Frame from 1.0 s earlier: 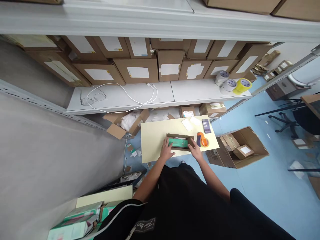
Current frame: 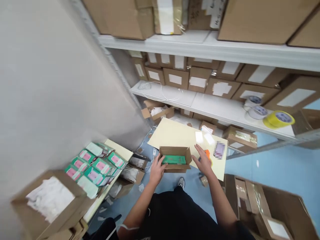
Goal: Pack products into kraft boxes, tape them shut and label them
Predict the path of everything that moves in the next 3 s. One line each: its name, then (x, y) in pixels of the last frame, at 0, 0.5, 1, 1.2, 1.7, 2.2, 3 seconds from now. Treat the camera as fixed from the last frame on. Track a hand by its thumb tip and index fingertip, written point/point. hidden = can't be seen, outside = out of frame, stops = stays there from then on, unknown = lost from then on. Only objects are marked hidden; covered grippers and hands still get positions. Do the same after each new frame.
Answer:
open kraft cardboard box: (175, 159) (129, 193) outside outside (64, 233) (64, 233) outside
green product box: (174, 159) (121, 202) outside outside outside outside outside
left hand: (162, 167)/(168, 165) (121, 210)/(128, 202) outside outside outside outside outside
right hand: (192, 156)/(193, 145) (136, 182)/(134, 169) outside/(52, 232) (48, 239)/(39, 227) (53, 208)/(45, 201) (62, 198)/(63, 199) (49, 209)/(53, 209)

